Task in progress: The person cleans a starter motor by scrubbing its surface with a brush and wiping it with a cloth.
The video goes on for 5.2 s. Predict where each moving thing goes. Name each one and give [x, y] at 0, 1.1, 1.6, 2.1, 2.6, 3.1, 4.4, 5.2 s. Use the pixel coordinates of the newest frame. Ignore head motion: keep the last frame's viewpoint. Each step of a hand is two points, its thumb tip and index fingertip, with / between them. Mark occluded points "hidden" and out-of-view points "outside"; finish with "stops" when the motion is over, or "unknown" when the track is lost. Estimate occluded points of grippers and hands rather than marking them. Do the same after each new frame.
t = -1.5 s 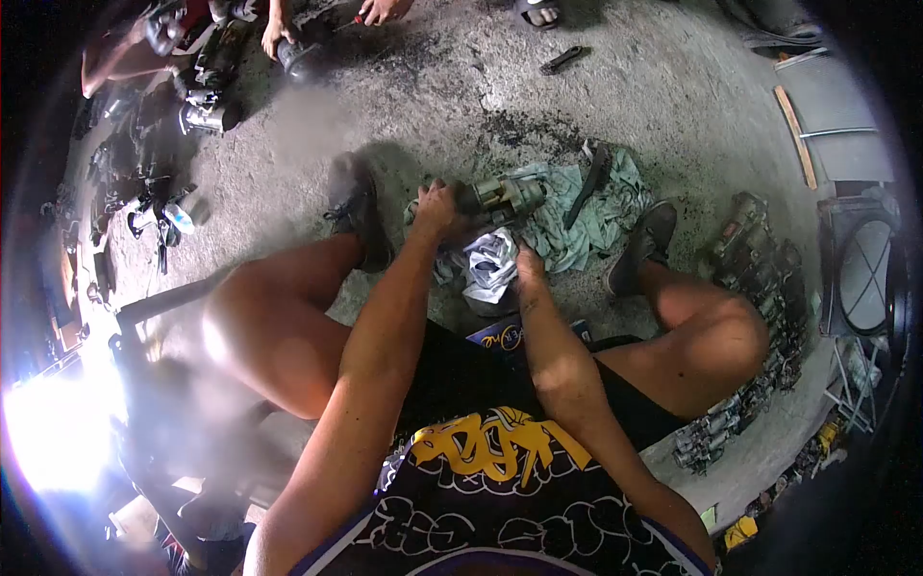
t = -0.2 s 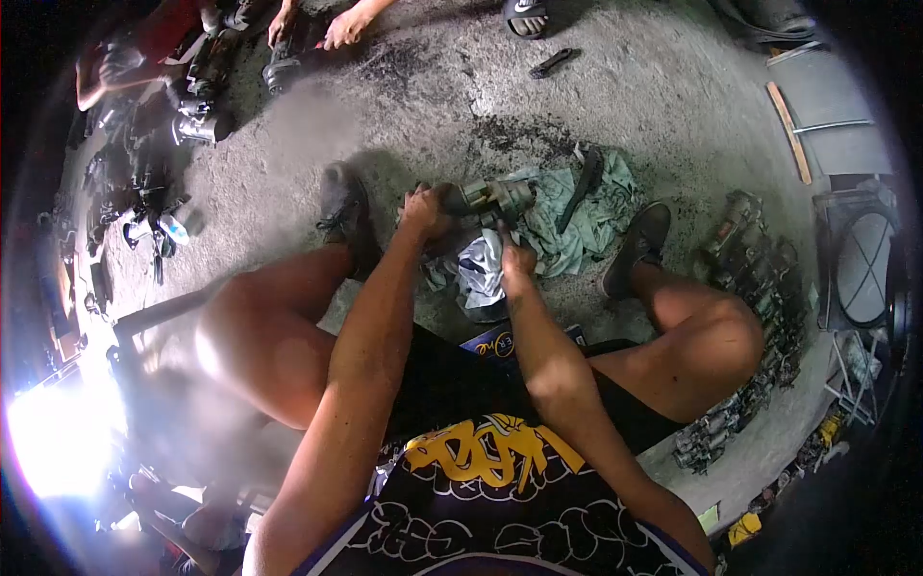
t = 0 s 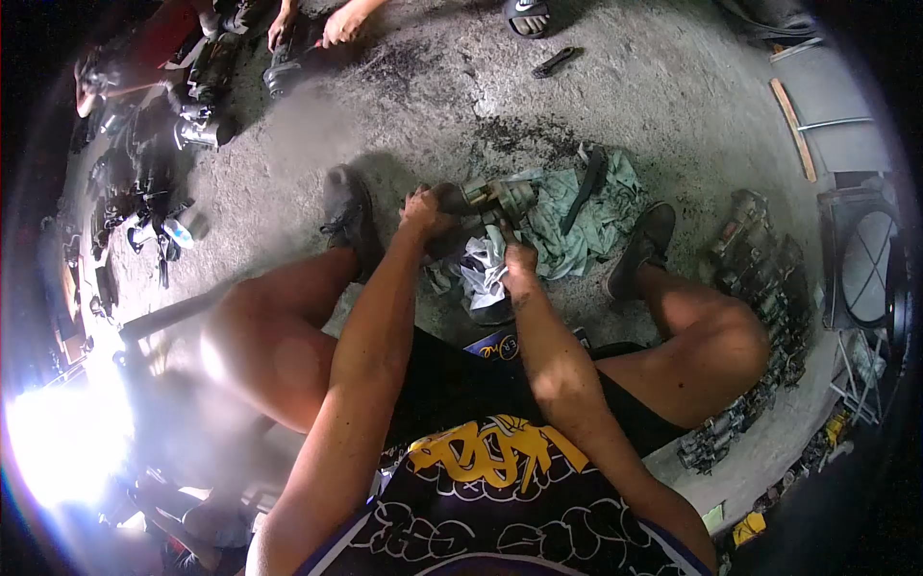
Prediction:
white crumpled rag: [483, 268] [472, 273] [483, 273] [493, 266] [489, 268] [496, 267] [515, 256] [502, 266]
pale green cloth: [575, 215] [575, 215] [575, 215] [575, 215] [575, 215] [575, 215] [575, 215] [572, 192]
right hand: [505, 233]/[505, 233] [477, 270]/[483, 243] [491, 254]/[498, 229] [510, 251]/[505, 229] [500, 246]/[501, 223] [517, 270]/[516, 241] [553, 216]/[563, 217] [509, 170]/[521, 172]

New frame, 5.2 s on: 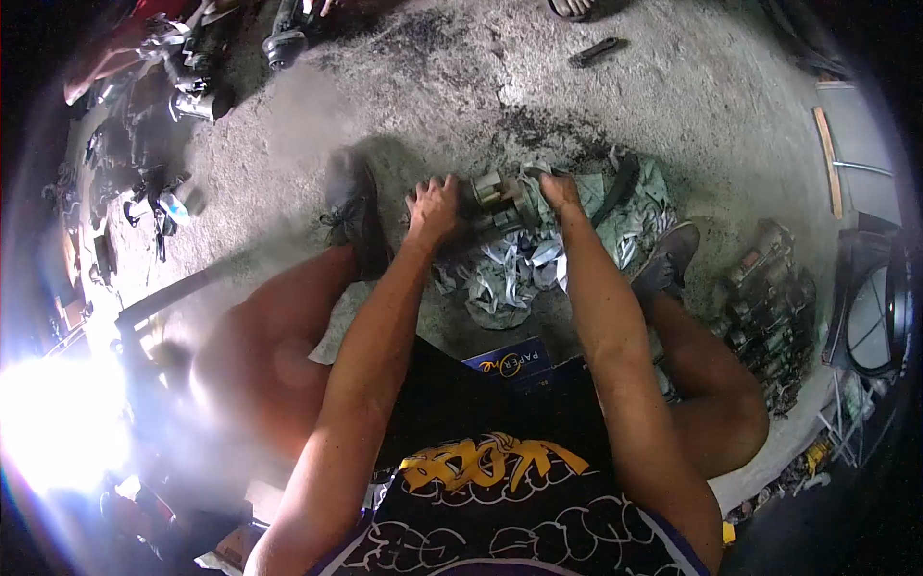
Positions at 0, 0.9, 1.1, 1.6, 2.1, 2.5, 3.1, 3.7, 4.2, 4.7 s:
metal starter motor: [483, 206] [484, 206] [476, 209] [477, 215] [475, 212] [480, 212] [480, 209] [482, 210] [487, 226] [492, 226]
white crumpled rag: [512, 274] [512, 274] [512, 274] [512, 274] [512, 274] [511, 269] [517, 271] [504, 267] [500, 291] [502, 292]
left hand: [458, 222]/[450, 179] [457, 223]/[454, 181] [457, 222]/[455, 182] [460, 223]/[455, 184] [466, 219]/[456, 181] [462, 224]/[456, 181] [462, 223]/[455, 179] [462, 223]/[450, 182] [465, 233]/[461, 198] [468, 240]/[461, 203]
right hand: [531, 172]/[545, 173] [533, 199]/[527, 178] [522, 176]/[522, 166] [572, 213]/[574, 197] [539, 219]/[551, 205] [542, 243]/[549, 233] [545, 253]/[545, 244] [530, 264]/[533, 263] [509, 307]/[524, 299] [508, 300]/[521, 286]

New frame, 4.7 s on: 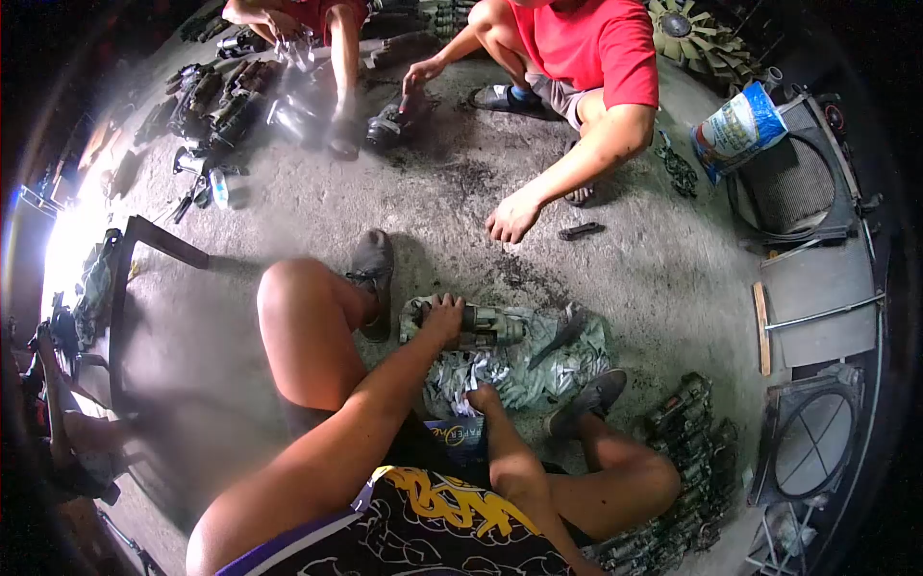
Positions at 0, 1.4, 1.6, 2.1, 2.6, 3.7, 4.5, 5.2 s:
metal starter motor: [473, 325] [471, 327] [472, 328] [479, 328] [480, 338] [474, 346] [459, 355] [452, 363]
long black wire brush: [560, 336] [560, 336] [560, 336] [554, 344] [556, 341] [557, 353] [554, 366] [524, 352]
white crumpled rag: [461, 383] [468, 380] [471, 380] [482, 397] stops
left hand: [453, 330]/[457, 302] [456, 326]/[459, 303] [457, 327]/[459, 303] [467, 339]/[463, 302] [459, 348]/[467, 319] [461, 366]/[472, 340] [452, 381]/[474, 354] [486, 385]/[484, 385]
right hand: [461, 395]/[473, 390] [461, 396]/[476, 387] [461, 395]/[476, 388] [529, 371]/[537, 381] [530, 366]/[536, 368] [557, 364]/[545, 378] [539, 381]/[542, 393] [500, 369]/[514, 376]

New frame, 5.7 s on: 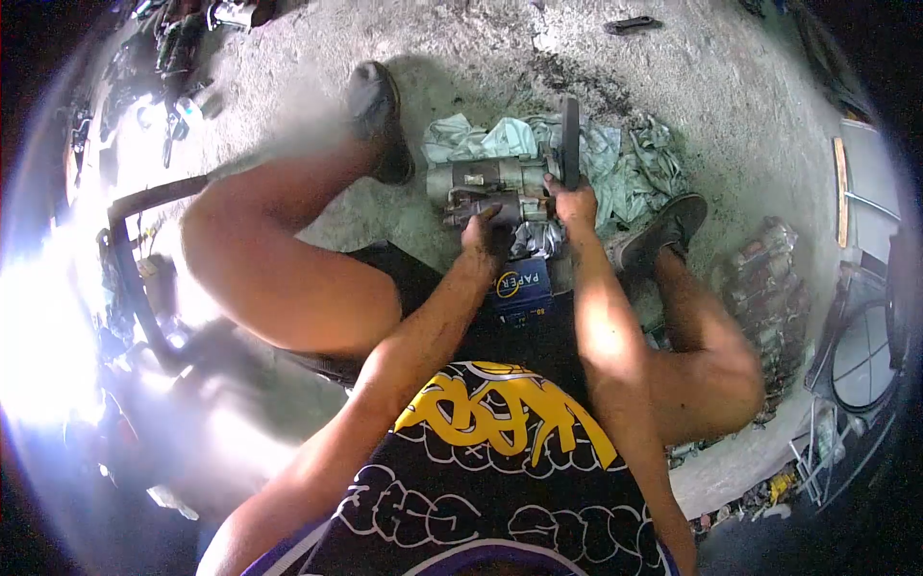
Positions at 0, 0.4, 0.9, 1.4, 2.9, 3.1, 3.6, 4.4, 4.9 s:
metal starter motor: [490, 192] [500, 183] [503, 134] [490, 163] [472, 156] [467, 154] [450, 139] [436, 141] [437, 135]
long black wire brush: [571, 151] [599, 156] [639, 193] [635, 171] [532, 170] [516, 162] [501, 135] [459, 88] [472, 139]
left hand: [495, 205]/[500, 207] [491, 182]/[512, 176] [516, 140]/[492, 127] [483, 152]/[468, 136] [451, 112]/[434, 132] [441, 112]/[425, 131] [462, 158]/[408, 135] [457, 167]/[399, 147] [458, 165]/[397, 147]
right hand: [547, 177]/[569, 180] [585, 174]/[580, 182] [617, 192]/[610, 200] [619, 187]/[612, 201] [528, 201]/[529, 215] [519, 190]/[516, 211] [506, 163]/[525, 175] [466, 109]/[481, 134] [466, 140]/[489, 152]

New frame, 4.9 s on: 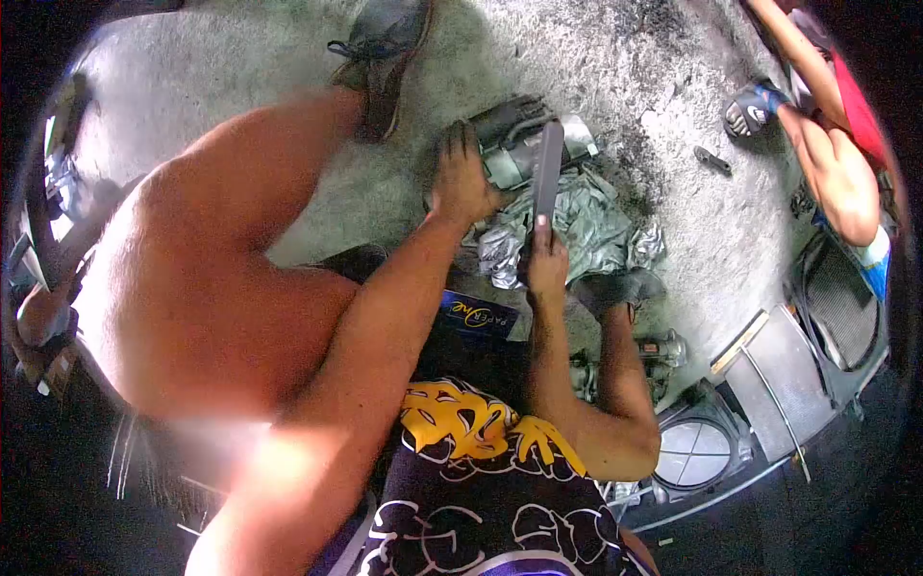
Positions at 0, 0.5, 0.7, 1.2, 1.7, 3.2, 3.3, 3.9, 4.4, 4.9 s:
metal starter motor: [516, 147] [517, 152] [514, 150] [510, 154] [516, 154] [529, 159] stops
long black wire brush: [547, 184] [540, 154] [564, 160] [566, 152] [684, 228] [543, 237] stops
left hand: [511, 190]/[464, 123] [508, 191]/[463, 123] [510, 190]/[461, 123] [512, 193]/[451, 130] [486, 206]/[462, 163] [497, 201]/[479, 176] stops
right hand: [549, 193]/[545, 199] [557, 190]/[572, 214] [587, 190]/[597, 199] [584, 184]/[593, 188] [674, 254]/[667, 269] [525, 263]/[536, 275] [525, 267]/[535, 282] [522, 267]/[540, 268] stops

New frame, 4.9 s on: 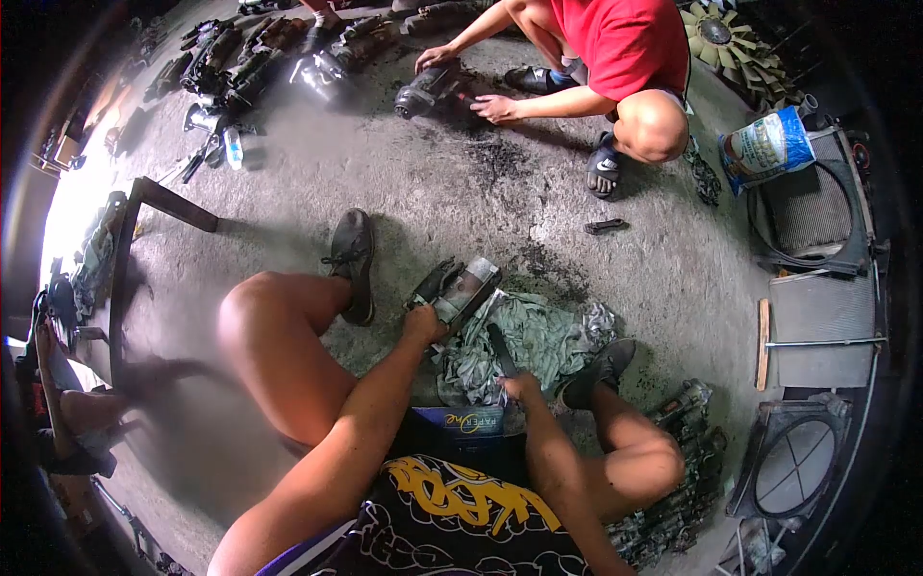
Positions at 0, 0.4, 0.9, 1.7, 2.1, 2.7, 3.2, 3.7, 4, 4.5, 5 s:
long black wire brush: [503, 353] [502, 352] [502, 353] [504, 354] [535, 339] [529, 343] [536, 385] [519, 317] [510, 284] [514, 274] [503, 288]
left hand: [447, 328]/[429, 321] [448, 330]/[428, 317] [448, 330]/[429, 319] [438, 323]/[422, 300] [458, 332]/[421, 290] [464, 322]/[425, 281] [466, 312]/[426, 282] [455, 299]/[426, 283] [454, 298]/[427, 283] [440, 302]/[425, 287] [441, 299]/[427, 282]
right hand: [497, 379]/[517, 382] [495, 379]/[516, 381] [495, 378]/[514, 388] [497, 381]/[501, 381] [529, 359]/[536, 374] [515, 360]/[510, 374] [544, 403]/[551, 412] [509, 336]/[502, 349] [492, 292]/[489, 308] [491, 283]/[487, 304] [491, 286]/[492, 301]

